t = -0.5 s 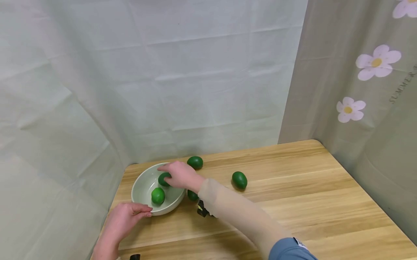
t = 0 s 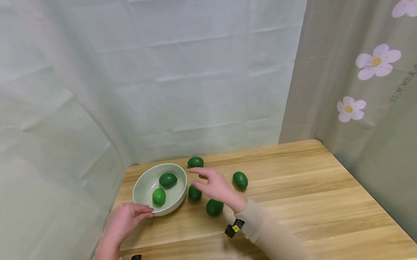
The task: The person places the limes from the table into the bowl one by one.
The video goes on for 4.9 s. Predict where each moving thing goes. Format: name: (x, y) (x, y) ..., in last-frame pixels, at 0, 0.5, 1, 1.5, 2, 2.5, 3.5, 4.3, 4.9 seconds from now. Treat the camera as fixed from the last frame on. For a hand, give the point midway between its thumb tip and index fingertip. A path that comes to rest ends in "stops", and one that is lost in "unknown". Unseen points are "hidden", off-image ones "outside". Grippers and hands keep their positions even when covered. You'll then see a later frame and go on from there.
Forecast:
right hand: (181, 176) (222, 167) (234, 168) (238, 168) (240, 167) (243, 167) (233, 177) (230, 179) (230, 180)

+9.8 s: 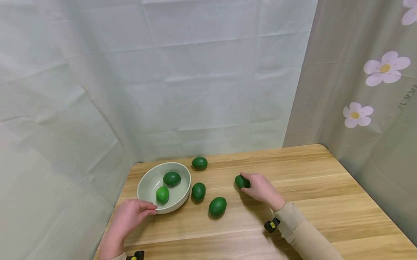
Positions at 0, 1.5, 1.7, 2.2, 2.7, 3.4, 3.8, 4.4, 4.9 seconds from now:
dark green lime: (242, 182) (242, 180) (242, 180) (240, 178) (234, 175) (227, 175) (224, 175) (219, 176) (207, 178)
right hand: (233, 182) (233, 180) (233, 181) (231, 179) (224, 176) (217, 175) (215, 175) (209, 176) (198, 178)

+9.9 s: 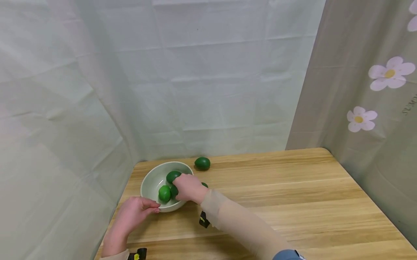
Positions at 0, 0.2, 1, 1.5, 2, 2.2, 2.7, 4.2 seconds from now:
right hand: (170, 194) (171, 194) (172, 195) (172, 195) (171, 192) (170, 189) (171, 182) (196, 173)

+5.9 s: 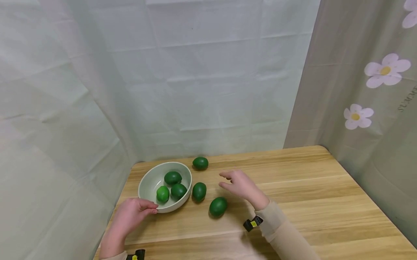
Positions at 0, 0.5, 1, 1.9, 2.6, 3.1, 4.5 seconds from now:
right hand: (212, 179) (217, 184) (217, 186) (213, 196) (209, 203) (208, 206) (209, 208)

